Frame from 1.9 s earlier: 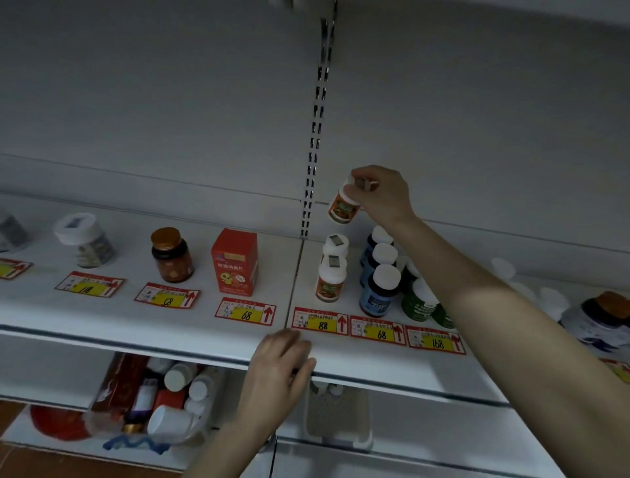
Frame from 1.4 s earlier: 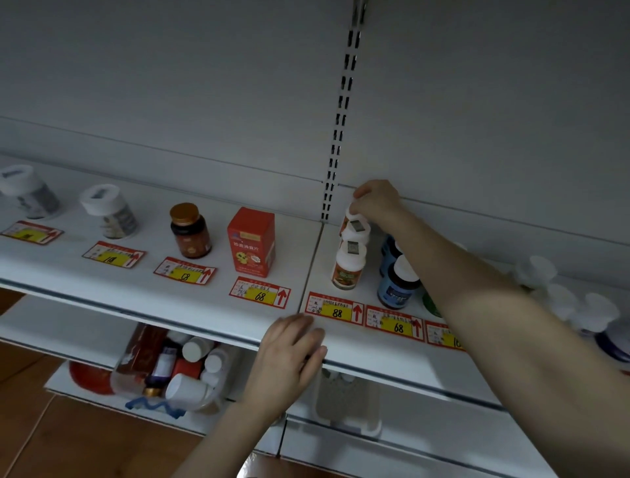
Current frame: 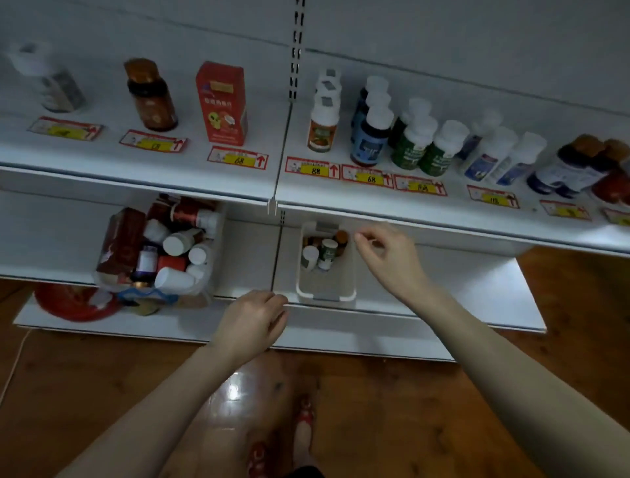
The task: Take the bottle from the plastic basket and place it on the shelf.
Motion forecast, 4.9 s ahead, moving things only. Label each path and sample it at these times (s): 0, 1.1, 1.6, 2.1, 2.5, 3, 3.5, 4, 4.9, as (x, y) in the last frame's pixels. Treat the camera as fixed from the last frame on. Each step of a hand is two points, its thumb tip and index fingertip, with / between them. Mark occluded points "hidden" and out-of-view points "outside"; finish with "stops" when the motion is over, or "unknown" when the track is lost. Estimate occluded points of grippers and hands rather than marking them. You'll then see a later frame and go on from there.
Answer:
white bottle with green label: (328, 252) (328, 252) (325, 261) (319, 274) (339, 247) (441, 269) (254, 327) (237, 276) (514, 55)
white bottle with green label: (309, 258) (316, 263) (310, 282) (309, 305) (290, 308) (246, 209) (233, 179) (236, 170) (413, 80)
left hand: (287, 311)/(281, 314) (312, 268)/(313, 251) (314, 295)/(306, 277) (327, 311)/(306, 290) (289, 305)/(274, 282) (190, 194)/(248, 204) (235, 198)/(236, 201) (239, 188)/(225, 185) (394, 91)/(419, 86)
right hand: (357, 235)/(352, 235) (340, 247)/(333, 237) (333, 259)/(328, 243) (322, 283)/(332, 277) (351, 251)/(344, 247) (372, 249)/(382, 191) (263, 263)/(324, 187) (315, 143)/(310, 168) (506, 28)/(512, 15)

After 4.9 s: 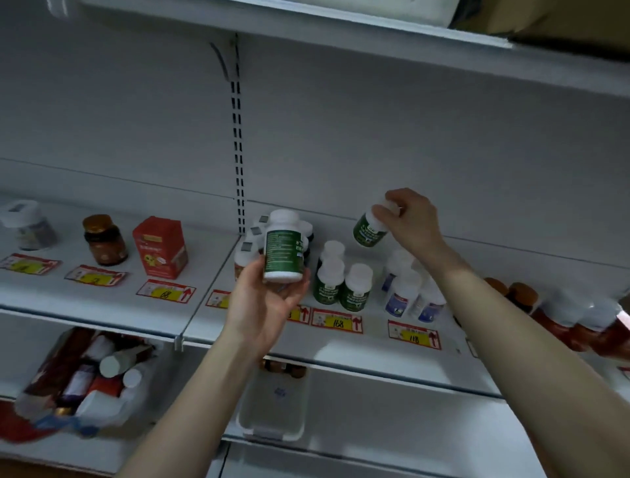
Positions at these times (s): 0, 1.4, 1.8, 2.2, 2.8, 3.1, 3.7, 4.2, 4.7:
white bottle with green label: (373, 226) (357, 255) stops
white bottle with green label: (283, 246) (319, 237) (328, 239) (353, 208) (335, 234) stops
left hand: (267, 255)/(292, 249) (325, 250)/(306, 226) (334, 261)/(318, 240) (326, 342)/(321, 340) (324, 355)/(320, 354) (323, 355)/(318, 355) (324, 362)/(322, 360) (247, 467)/(248, 464) outside
right hand: (377, 201)/(386, 189) (327, 210)/(319, 198) (335, 208)/(328, 198) (355, 193)/(350, 180) (332, 226)/(326, 217) (332, 234)/(327, 227) (349, 219)/(342, 216) (310, 340)/(304, 329) (303, 427)/(300, 414)

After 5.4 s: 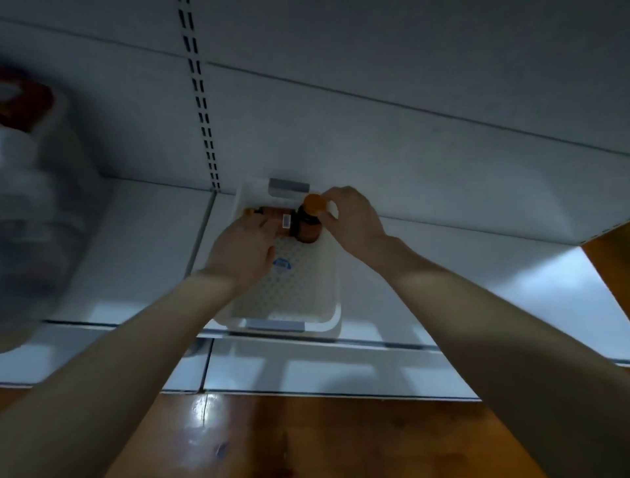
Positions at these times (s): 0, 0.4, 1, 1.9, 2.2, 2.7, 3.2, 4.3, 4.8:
brown bottle with gold cap: (310, 219) (310, 218) (321, 203) hidden hidden hidden hidden hidden hidden
brown bottle with gold cap: (275, 221) (284, 221) (283, 209) hidden hidden hidden hidden hidden hidden
left hand: (270, 237)/(274, 217) (273, 219)/(273, 200) (282, 223)/(268, 199) unknown
right hand: (320, 205)/(321, 200) (304, 209)/(314, 196) (320, 197)/(329, 182) unknown

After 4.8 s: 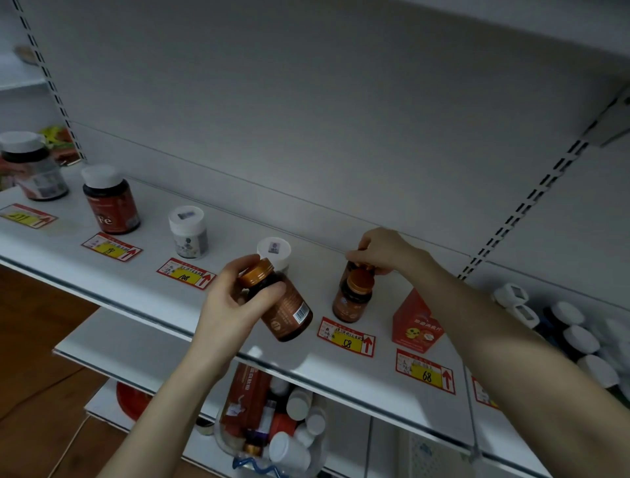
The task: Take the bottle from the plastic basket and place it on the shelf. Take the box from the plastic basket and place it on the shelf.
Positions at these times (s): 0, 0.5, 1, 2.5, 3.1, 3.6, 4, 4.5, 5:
brown bottle with gold cap: (278, 301) (305, 302) (310, 272) (371, 243) (365, 246) stops
flat red box with doctor picture: (244, 399) (244, 399) (244, 399) (244, 399) (244, 399) (244, 399) (244, 399) (244, 399) (254, 374)
left hand: (290, 284)/(266, 253) (318, 287)/(287, 256) (306, 309)/(303, 271) (322, 371)/(314, 363) (324, 370)/(316, 361) (309, 413)/(308, 397) outside (234, 475)/(228, 450) (259, 422)/(254, 375)
right hand: (344, 253)/(360, 258) (291, 243)/(296, 248) (325, 226)/(311, 236) (365, 234)/(367, 225) (363, 236)/(363, 234) (371, 260)/(369, 254) (317, 465)/(324, 439) outside/(309, 467) (296, 424)/(305, 392)

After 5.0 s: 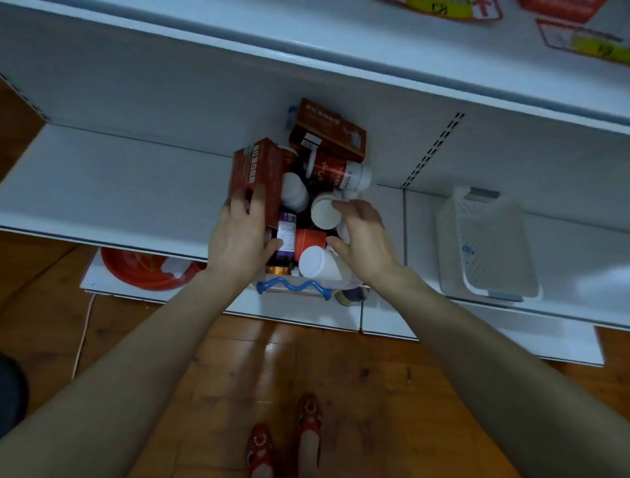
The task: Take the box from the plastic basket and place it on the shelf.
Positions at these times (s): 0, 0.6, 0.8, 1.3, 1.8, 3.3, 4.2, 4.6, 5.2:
flat red box with doctor picture: (256, 182) (244, 187) (216, 213) (209, 353) hidden outside hidden hidden hidden
white bottle with red label: (327, 210) (322, 215) (315, 233) hidden hidden hidden outside outside outside
left hand: (279, 240)/(256, 182) (247, 226)/(223, 180) (222, 244)/(190, 199) (118, 326)/(131, 202) unknown
right hand: (330, 234)/(335, 195) (320, 233)/(319, 200) (318, 251)/(321, 215) unknown

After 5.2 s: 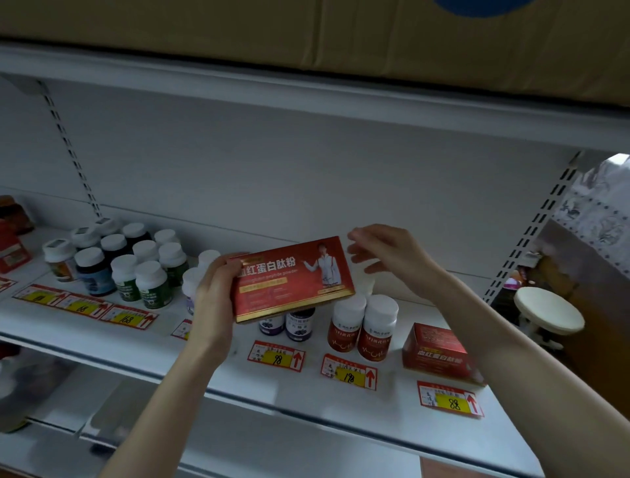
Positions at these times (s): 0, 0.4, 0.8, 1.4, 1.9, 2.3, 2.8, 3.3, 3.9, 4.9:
flat red box with doctor picture: (292, 279) (362, 292) (448, 293) (467, 308) (452, 320) (450, 321) (450, 322) (431, 322) hidden hidden
left hand: (240, 258)/(255, 255) (310, 257)/(325, 251) (382, 277)/(376, 259) (431, 459)/(434, 448) (436, 452)/(435, 443) (436, 452)/(431, 445) (433, 457)/(432, 448) (398, 448)/(390, 447) outside outside
right hand: (351, 231)/(346, 238) (408, 256)/(400, 253) (507, 277)/(495, 266) (508, 304)/(504, 296) (490, 327)/(482, 320) (491, 327)/(481, 320) (491, 326)/(482, 320) (436, 300)/(431, 293) outside outside

